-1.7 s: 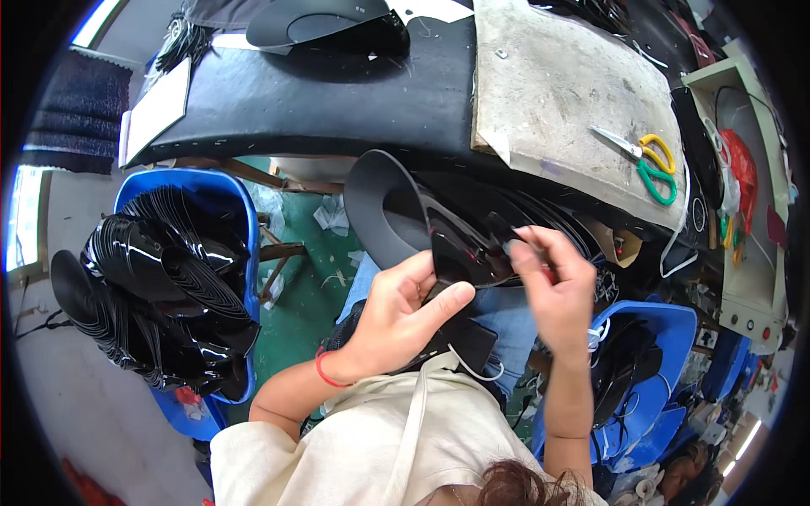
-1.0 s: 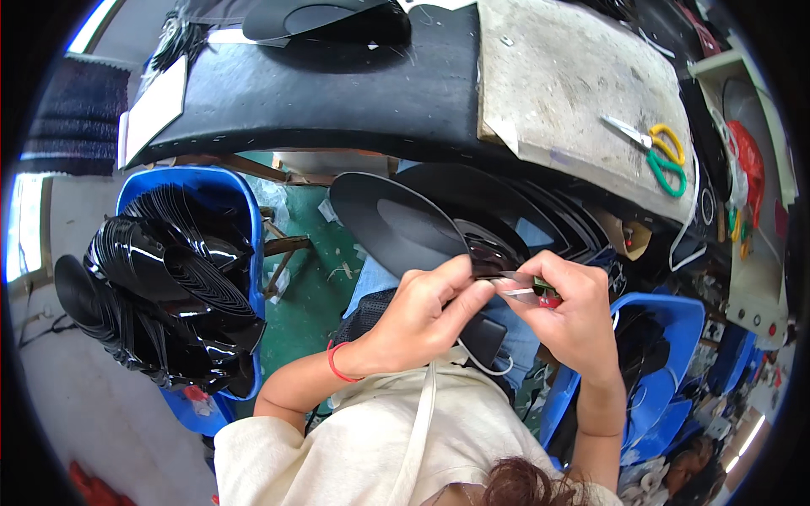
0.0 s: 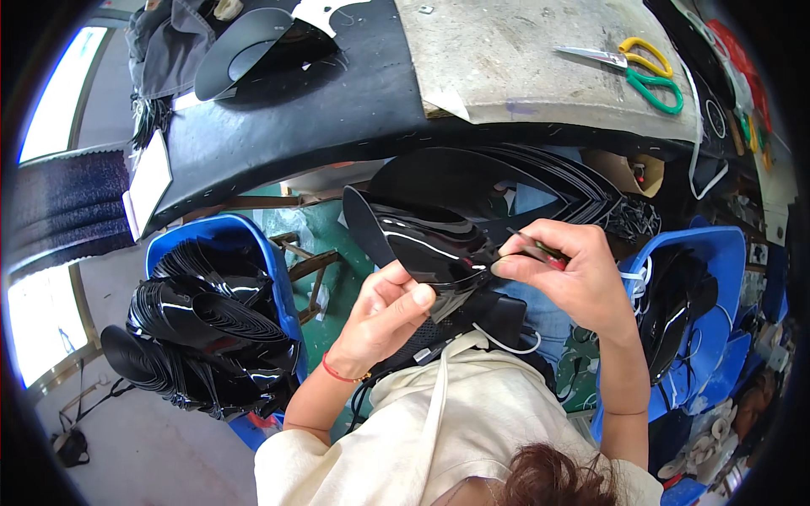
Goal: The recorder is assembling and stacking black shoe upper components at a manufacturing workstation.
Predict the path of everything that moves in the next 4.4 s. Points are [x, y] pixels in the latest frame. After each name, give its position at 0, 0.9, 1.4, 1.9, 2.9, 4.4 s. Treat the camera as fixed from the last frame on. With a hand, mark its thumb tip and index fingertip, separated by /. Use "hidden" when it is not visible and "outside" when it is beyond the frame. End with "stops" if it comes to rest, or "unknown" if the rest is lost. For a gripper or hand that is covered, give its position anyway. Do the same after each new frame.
glossy black shoe upper: [418, 243] [392, 231] [404, 240] [304, 262] [272, 45] [272, 45]
glossy black shoe upper: [481, 183] [481, 183] [481, 183] [481, 183] [488, 195] [406, 230]
small red thread snips: [542, 249] [463, 277] [471, 274] [523, 280] [708, 278] [522, 260]
long black adhesive strip: [466, 283] [492, 240] [461, 277] [470, 266] [635, 257] [474, 259]
left hand: [432, 286]/[451, 255] [421, 275]/[428, 249] [416, 290]/[489, 240] [354, 316]/[358, 203] [524, 242]/[519, 219] [470, 276]/[475, 262]
right hand: [504, 267]/[513, 257] [463, 283]/[457, 276] [478, 279]/[483, 277] [496, 280]/[493, 263] [689, 263]/[679, 249] [499, 267]/[511, 255]

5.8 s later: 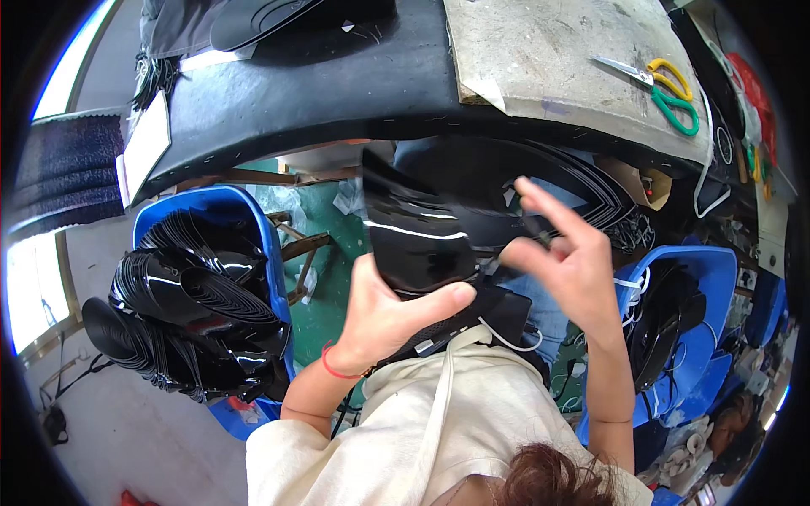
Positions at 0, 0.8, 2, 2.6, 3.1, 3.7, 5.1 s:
glossy black shoe upper: [415, 228] [429, 224] [133, 73] [308, 8] stops
glossy black shoe upper: [506, 177] [506, 177] [506, 177] [506, 177] [488, 197] [425, 211] [438, 244]
small red thread snips: [542, 234] [495, 266] [623, 281] [700, 279] [614, 236] [576, 229] [547, 267]
long black adhesive strip: [494, 257] [512, 241] [585, 243] [674, 250] [597, 193] [521, 238] [501, 270]
left hand: [470, 286]/[463, 246] [457, 264]/[493, 217] outside [549, 250]/[537, 213] [502, 285]/[538, 258] [482, 266]/[487, 240] [484, 308]/[489, 254]
right hand: [508, 252]/[526, 191] [500, 276]/[499, 263] [592, 262]/[592, 243] [678, 265]/[669, 250] [621, 202]/[596, 199] [533, 231]/[544, 221] [510, 279]/[520, 267]

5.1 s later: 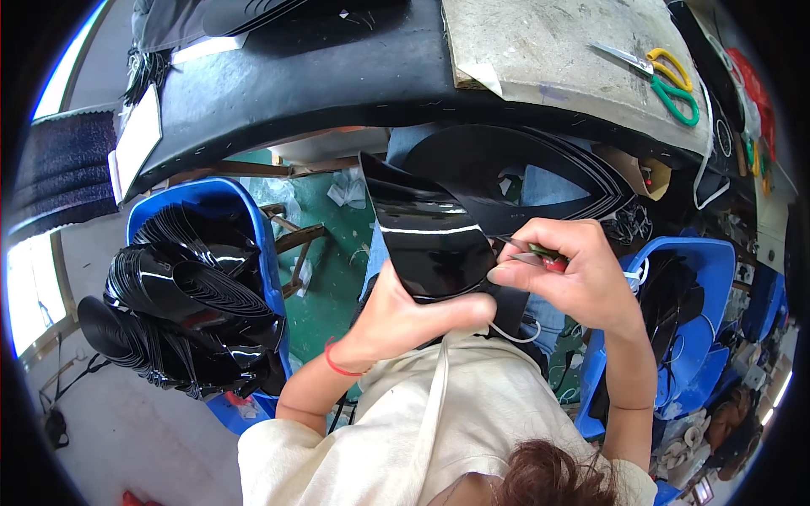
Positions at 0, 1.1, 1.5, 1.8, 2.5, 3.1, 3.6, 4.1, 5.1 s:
glossy black shoe upper: [428, 234] [426, 221] [408, 219] [290, 207] outside stops
glossy black shoe upper: [513, 168] [513, 168] [513, 168] [513, 168] [513, 168] [499, 187] [431, 201] [405, 202] [431, 217]
small red thread snips: [542, 256] [499, 273] [589, 269] [577, 265] [696, 256] [690, 245] [535, 202] [539, 228] [546, 228]
long black adhesive strip: [494, 259] [520, 246] [506, 253] [521, 285] [670, 236] [667, 221] [481, 170] [480, 235] [473, 262]
left hand: [478, 299]/[481, 243] [440, 256]/[504, 224] [409, 265]/[490, 243] [340, 242]/[357, 200] [552, 225]/[543, 185] [520, 245]/[539, 217] [476, 260]/[480, 226] [476, 248]/[489, 224] [443, 262]/[456, 233]
right hand: [503, 268]/[514, 255] [501, 274]/[502, 272] [537, 304]/[576, 200] [543, 280]/[538, 275] [675, 247]/[666, 242] [673, 237]/[662, 226] [492, 191]/[511, 183] [498, 245]/[513, 225] [513, 251]/[517, 236]

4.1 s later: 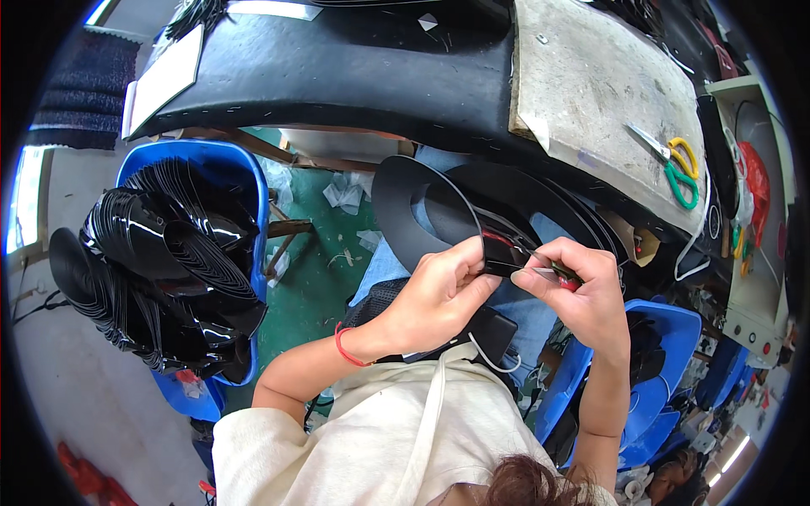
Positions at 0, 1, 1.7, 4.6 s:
glossy black shoe upper: [449, 221] [472, 241] [459, 225] outside
small red thread snips: [557, 272] [559, 273] [500, 298] hidden
long black adhesive strip: [504, 267] [493, 290] [530, 267] [535, 257]
left hand: [497, 278]/[513, 260] [471, 284]/[483, 261] [488, 278]/[487, 239] [589, 148]/[575, 154]
right hand: [519, 280]/[534, 265] [527, 287]/[533, 275] [506, 299]/[500, 287] [766, 365]/[764, 366]

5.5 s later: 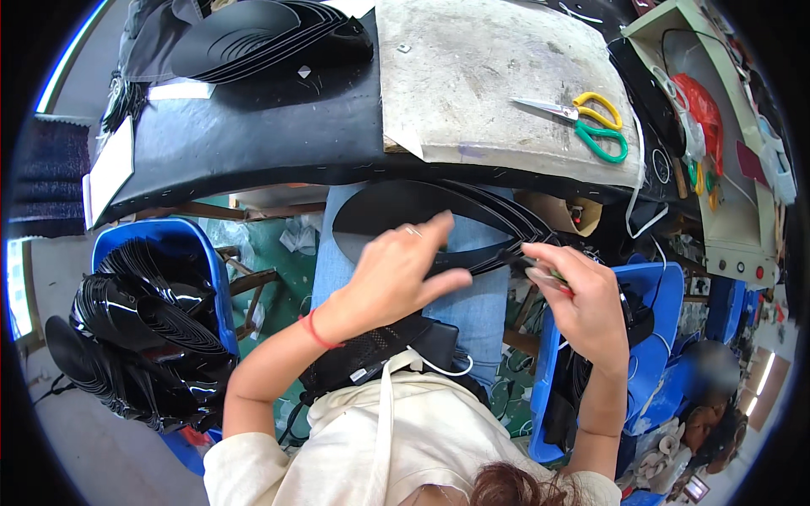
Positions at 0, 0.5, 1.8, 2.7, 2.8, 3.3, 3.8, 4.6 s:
glossy black shoe upper: [437, 221] [416, 229] [360, 233] [366, 263] [367, 267] [344, 257] [357, 266] [333, 261]
small red thread snips: [554, 278] [668, 301] [480, 259] [477, 274] [472, 275] [441, 326] [423, 307] [428, 352]
long black adhesive strip: [519, 259] [583, 297] [417, 278] [407, 303] [411, 305] [423, 272] [441, 286] [463, 301]
left hand: [456, 277]/[448, 213] [416, 280]/[442, 253] [407, 289]/[417, 255] [368, 314]/[378, 290] [373, 319]/[385, 289] [384, 298]/[387, 269] [384, 319]/[416, 258] [319, 286]/[396, 270]
right hand: [539, 282]/[530, 261] [633, 288]/[613, 273] [431, 279]/[448, 274] [443, 292]/[454, 273] [436, 300]/[447, 285] [448, 314]/[436, 304] [429, 309]/[425, 293] [395, 369]/[414, 357]

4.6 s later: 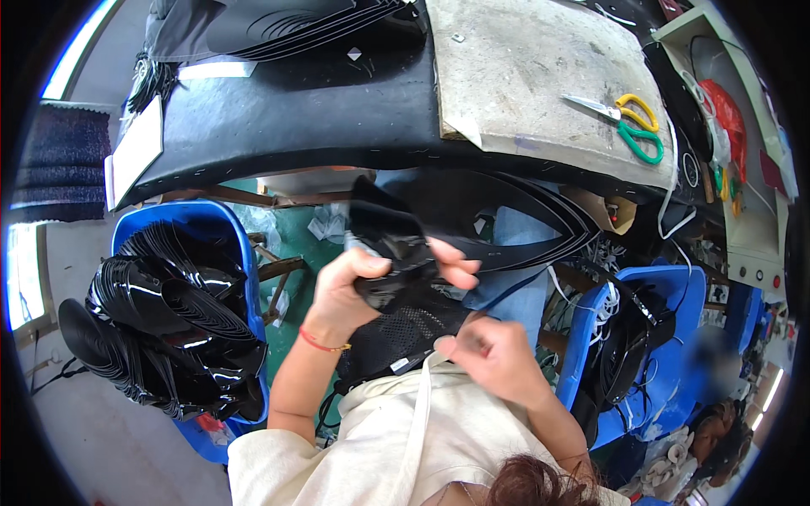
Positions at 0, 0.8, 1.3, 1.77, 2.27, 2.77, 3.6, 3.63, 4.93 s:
glossy black shoe upper: [392, 243] [281, 15] [300, 23] stops
glossy black shoe upper: [494, 218] [494, 218] [493, 209] [463, 218] [391, 225] [386, 231] [408, 248] [407, 241] [407, 238]
small red thread snips: [475, 342] [544, 306] [627, 253] [558, 211] [550, 246] [518, 250] [515, 265] [519, 265] [476, 280]
long black adhesive strip: [513, 291] [492, 290] [649, 258] [509, 181] [478, 259] [456, 267] [462, 285] [462, 279] [501, 257]
left hand: [381, 267]/[457, 256] outside/[323, 3] [500, 263]/[502, 239] [439, 296]/[457, 258] [446, 269]/[434, 278] [451, 275]/[455, 268] [454, 292]/[455, 256] [457, 295]/[456, 259] [416, 261]/[486, 254]
right hand: [442, 358]/[459, 346] [522, 303]/[525, 284] [598, 271]/[598, 260] [517, 203]/[515, 205] [500, 254]/[516, 249] [473, 264]/[504, 255] [481, 278]/[486, 257] [478, 279]/[482, 249] [479, 282]/[481, 288]

